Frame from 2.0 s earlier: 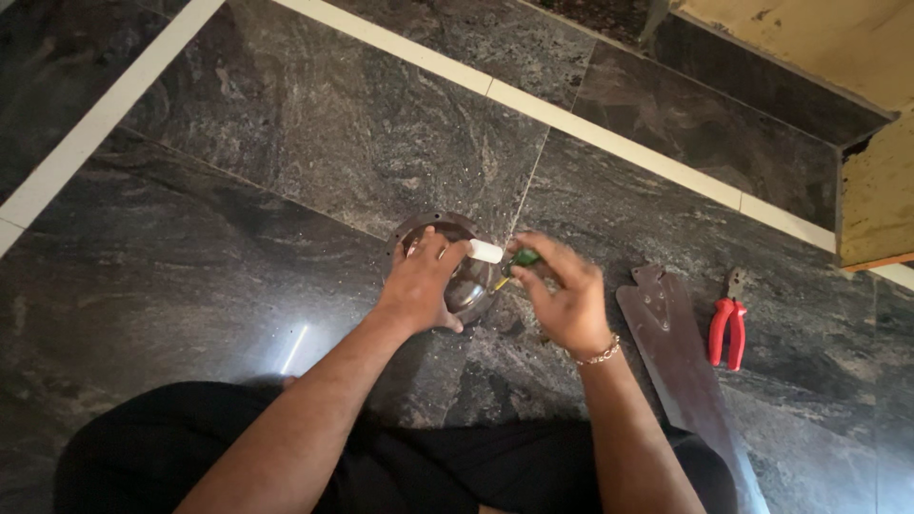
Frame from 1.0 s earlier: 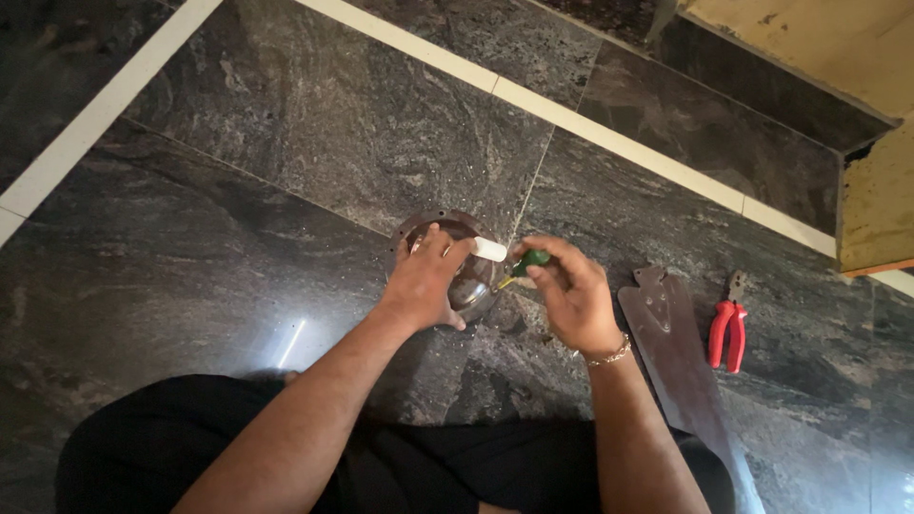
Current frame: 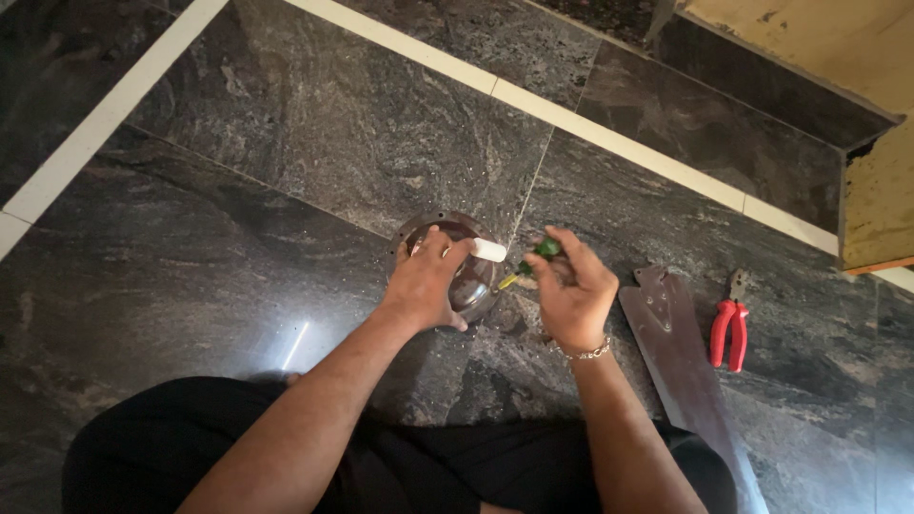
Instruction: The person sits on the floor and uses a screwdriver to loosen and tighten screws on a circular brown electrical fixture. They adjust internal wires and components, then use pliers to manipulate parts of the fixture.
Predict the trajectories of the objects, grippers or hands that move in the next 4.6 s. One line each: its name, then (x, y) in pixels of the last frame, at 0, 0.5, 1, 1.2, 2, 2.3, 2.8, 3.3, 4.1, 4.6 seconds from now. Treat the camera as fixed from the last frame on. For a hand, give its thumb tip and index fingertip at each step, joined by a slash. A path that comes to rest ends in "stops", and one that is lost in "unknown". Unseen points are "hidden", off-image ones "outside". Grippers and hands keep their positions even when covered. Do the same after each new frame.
green-handled screwdriver: (528, 264) (549, 256) (546, 260) (546, 262) (542, 274) (526, 309) (494, 299) stops
left hand: (462, 333)/(472, 246) (445, 336)/(477, 242) (418, 324)/(445, 236) (421, 322)/(440, 237) (434, 331)/(447, 233) (446, 320)/(435, 231) (457, 308)/(459, 243) (460, 299)/(450, 249) (406, 321)/(450, 247) (429, 335)/(444, 235)
right hand: (531, 255)/(547, 226) (556, 250)/(572, 219) (555, 246)/(571, 218) (553, 248)/(571, 222) (549, 250)/(564, 224) (523, 278)/(540, 266) (571, 292)/(575, 293) (553, 343)/(563, 335) (475, 320)/(472, 308) (452, 329)/(451, 316)

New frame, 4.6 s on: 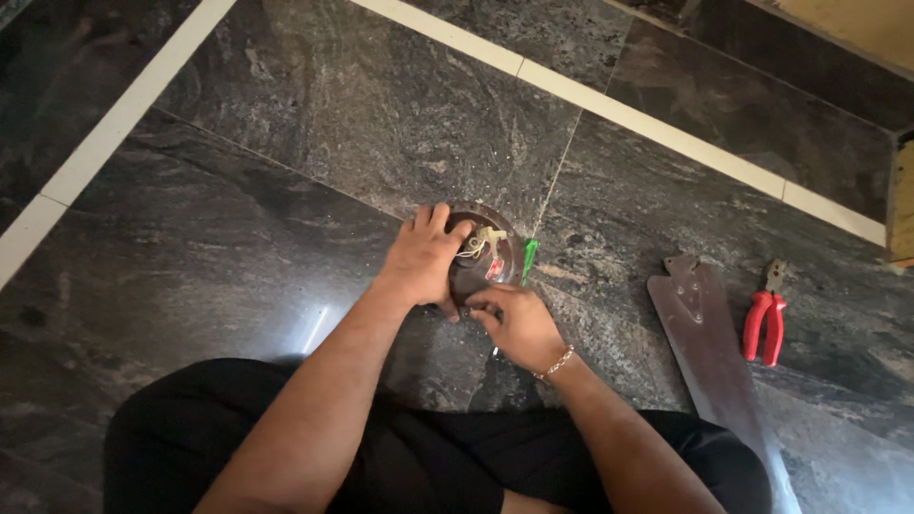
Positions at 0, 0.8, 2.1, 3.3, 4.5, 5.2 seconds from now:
green-handled screwdriver: (521, 280) (521, 280) (521, 280) (518, 273) (497, 300) (514, 275)
left hand: (451, 321)/(467, 221) (451, 324)/(457, 221) (450, 327)/(462, 224) (453, 331)/(461, 223) (454, 330)/(462, 223) (521, 307)/(518, 277)
right hand: (475, 316)/(473, 303) (485, 321)/(483, 307) (522, 283)/(535, 266) (507, 281)/(514, 257) (493, 310)/(488, 298) (496, 305)/(499, 281)

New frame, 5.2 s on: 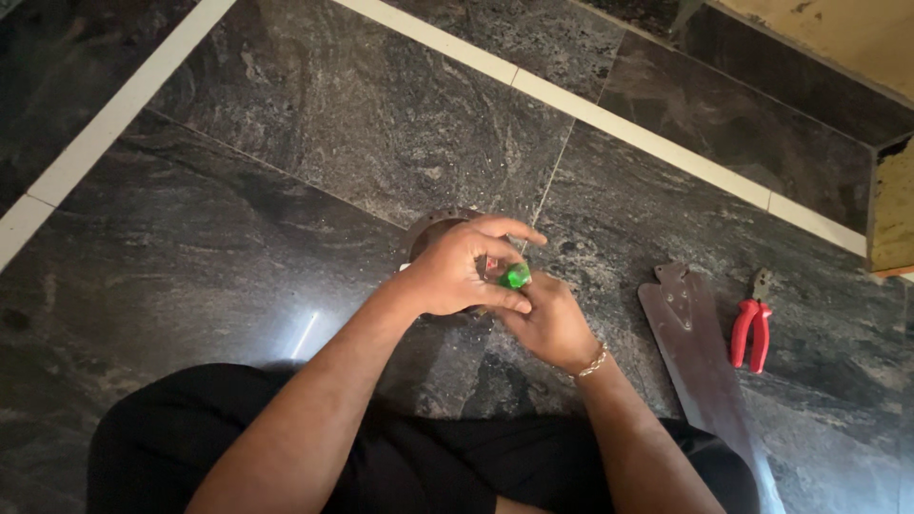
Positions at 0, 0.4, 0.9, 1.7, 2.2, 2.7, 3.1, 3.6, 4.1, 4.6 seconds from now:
green-handled screwdriver: (514, 278) (513, 278) (496, 296) stops
left hand: (522, 311)/(518, 280) (494, 324)/(503, 215) (454, 316)/(488, 233) stops
right hand: (495, 309)/(498, 285) (506, 297)/(511, 245) (503, 301)/(502, 272) (498, 303)/(507, 290) (505, 300)/(519, 289) (502, 302)/(515, 291) (501, 300)/(515, 284) (496, 308)/(509, 292) (498, 305)/(510, 286) (510, 297)/(510, 280)

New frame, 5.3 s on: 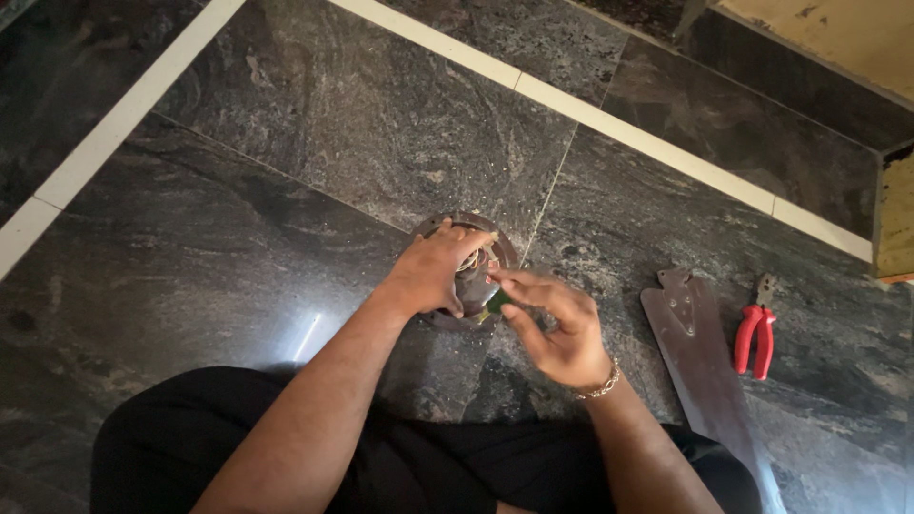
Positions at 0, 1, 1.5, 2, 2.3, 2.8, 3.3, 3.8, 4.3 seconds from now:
left hand: (458, 320)/(491, 236) (489, 276)/(485, 254) (484, 271)/(475, 249) (484, 257)/(470, 250) (484, 257)/(473, 250) (485, 269)/(469, 255) (478, 275)/(477, 252) (469, 299)/(475, 254) (466, 294)/(472, 251)
right hand: (501, 311)/(505, 292) (514, 296)/(526, 282) (523, 295)/(530, 277) (515, 296)/(520, 281) (513, 297)/(525, 285) (512, 299)/(521, 281) (508, 302)/(512, 278) stops

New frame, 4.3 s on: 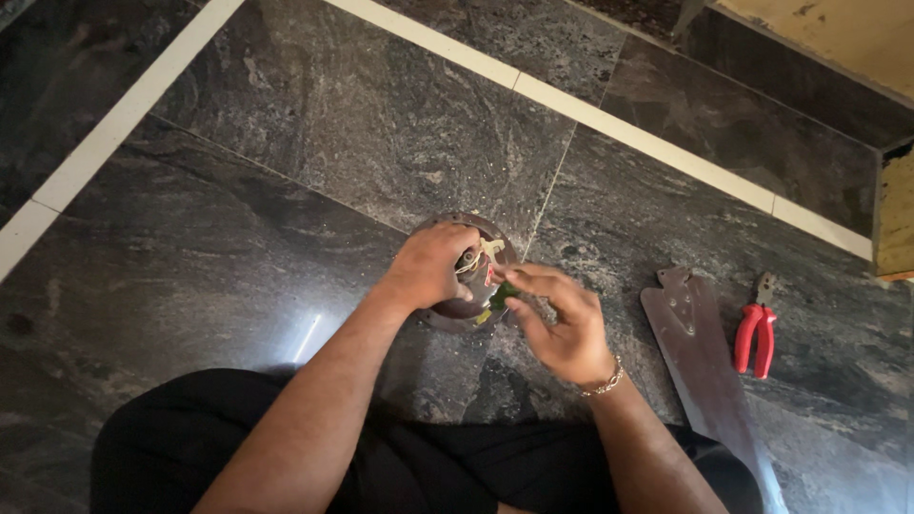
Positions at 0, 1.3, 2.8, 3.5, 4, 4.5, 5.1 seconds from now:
right hand: (506, 305)/(507, 279) (505, 314)/(502, 292) (508, 308)/(505, 279) (511, 308)/(520, 283) (515, 305)/(524, 288) stops

